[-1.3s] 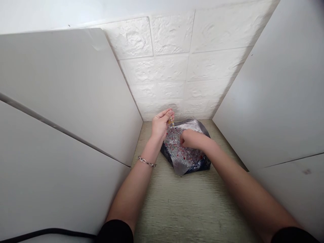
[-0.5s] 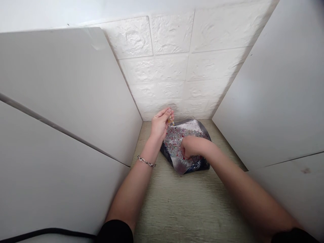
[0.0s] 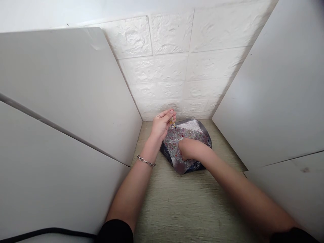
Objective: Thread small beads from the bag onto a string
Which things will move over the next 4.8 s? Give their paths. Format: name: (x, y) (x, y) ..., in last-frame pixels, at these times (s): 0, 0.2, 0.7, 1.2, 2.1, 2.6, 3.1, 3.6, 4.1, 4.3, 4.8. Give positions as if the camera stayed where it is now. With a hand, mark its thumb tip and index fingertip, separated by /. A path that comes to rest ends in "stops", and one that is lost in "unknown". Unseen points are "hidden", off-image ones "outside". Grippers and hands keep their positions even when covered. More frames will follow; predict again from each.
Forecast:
thin string with small beads: (172, 122) (173, 123) (173, 123) (173, 124) (180, 128) stops
left hand: (174, 112)/(173, 111) (175, 113)/(175, 112) (175, 113)/(175, 112) (177, 114)/(175, 112) (187, 122)/(187, 122) (188, 122)/(187, 123) (188, 123)/(187, 123) (188, 122)/(187, 123) (187, 121)/(186, 122) (185, 120)/(184, 121) (188, 122)/(187, 123)

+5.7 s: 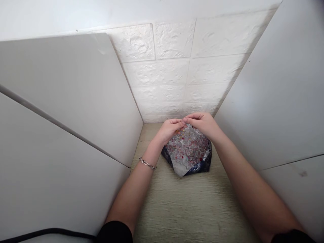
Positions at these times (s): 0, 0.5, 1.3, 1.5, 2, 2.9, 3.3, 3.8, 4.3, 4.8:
thin string with small beads: (181, 129) (187, 127) (186, 127) (186, 127) (187, 127) (183, 126) (183, 126) stops
left hand: (187, 123)/(186, 125) (189, 123)/(192, 125) (189, 121)/(190, 125) (188, 122)/(190, 122) (190, 123)/(190, 125) (184, 121)/(185, 124) (184, 125)/(181, 132) (184, 126)/(186, 131) (186, 122)/(186, 122) (185, 122)/(187, 118)
right hand: (185, 120)/(182, 121) (189, 114)/(189, 116) (187, 115)/(188, 119) (187, 115)/(188, 118) (188, 115)/(188, 118) (195, 109)/(192, 107) (187, 123)/(188, 126) (188, 125)/(189, 128) (187, 120)/(187, 122) (184, 116)/(187, 117)

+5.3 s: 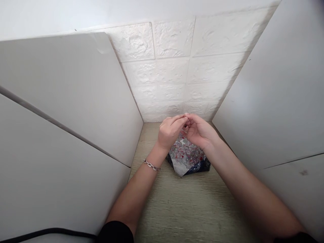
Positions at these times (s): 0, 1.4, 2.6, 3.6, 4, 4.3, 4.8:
thin string with small beads: (186, 125) (183, 119) (182, 122) (186, 119) (185, 120) (189, 123) (191, 123)
left hand: (184, 123)/(188, 119) (183, 114)/(181, 115) (182, 117)/(182, 118) (185, 116)/(187, 114) (182, 116)/(187, 117) (187, 123)/(193, 122) (188, 121)/(192, 122)
right hand: (184, 114)/(188, 119) (185, 115)/(184, 116) (184, 118)/(184, 122) (186, 112)/(185, 116) (185, 112)/(184, 116) (189, 117)/(192, 124) (189, 117)/(189, 120)

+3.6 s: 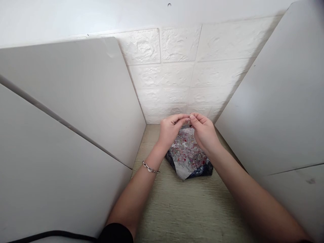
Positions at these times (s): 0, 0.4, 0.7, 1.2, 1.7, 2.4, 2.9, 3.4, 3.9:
left hand: (189, 119)/(190, 117) (186, 119)/(191, 119) (191, 126)/(196, 125) (192, 123)/(196, 125) (190, 117)/(188, 119) (190, 116)/(189, 118) (188, 116)/(189, 119) stops
right hand: (190, 115)/(189, 119) (189, 115)/(188, 119) (193, 119)/(196, 127) (193, 120)/(193, 123) (191, 117)/(191, 121) stops

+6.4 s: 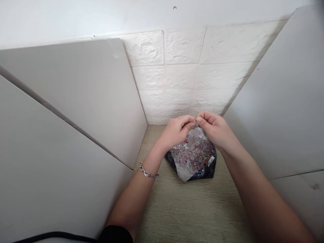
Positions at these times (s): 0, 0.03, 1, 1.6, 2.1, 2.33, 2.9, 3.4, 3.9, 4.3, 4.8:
thin string with small beads: (195, 124) (195, 123) (194, 123) (194, 123) (194, 121) (194, 121) (195, 121) (193, 125) (193, 126) (193, 125) (188, 126)
left hand: (195, 123)/(195, 129) (195, 123)/(195, 129) (196, 120)/(193, 126) (195, 117)/(192, 123) (194, 116)/(193, 121) (194, 116)/(193, 121) (193, 118)/(194, 122) (193, 122)/(192, 126) (192, 126)/(192, 131) (191, 125)/(190, 130) (188, 126)/(188, 130)
right hand: (196, 118)/(197, 123) (196, 118)/(197, 123) (195, 117)/(195, 122) (203, 118)/(202, 119) (197, 120)/(195, 121) (197, 120)/(194, 120) (201, 116)/(198, 119) (194, 122)/(193, 126) (194, 123)/(194, 126) (197, 118)/(194, 118) (193, 125)/(190, 125)

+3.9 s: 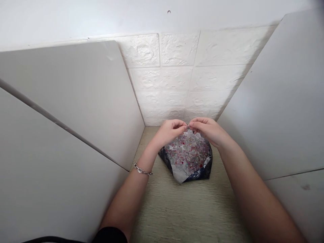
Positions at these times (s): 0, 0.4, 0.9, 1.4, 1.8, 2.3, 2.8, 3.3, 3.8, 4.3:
left hand: (188, 127)/(188, 132) (186, 127)/(186, 132) (184, 127)/(184, 132) (182, 130)/(186, 132) (186, 127)/(184, 135) (182, 125)/(182, 132) (181, 127)/(180, 133) (183, 129)/(182, 136) (187, 127)/(190, 131) (187, 126)/(193, 123)
right hand: (189, 124)/(190, 128) (192, 120)/(190, 119) (189, 126)/(186, 127) (190, 126)/(190, 129) (188, 126)/(188, 128) (195, 122)/(193, 124) (191, 126)/(189, 129) (189, 129)/(189, 133) (190, 125)/(189, 127) (190, 126)/(190, 128)

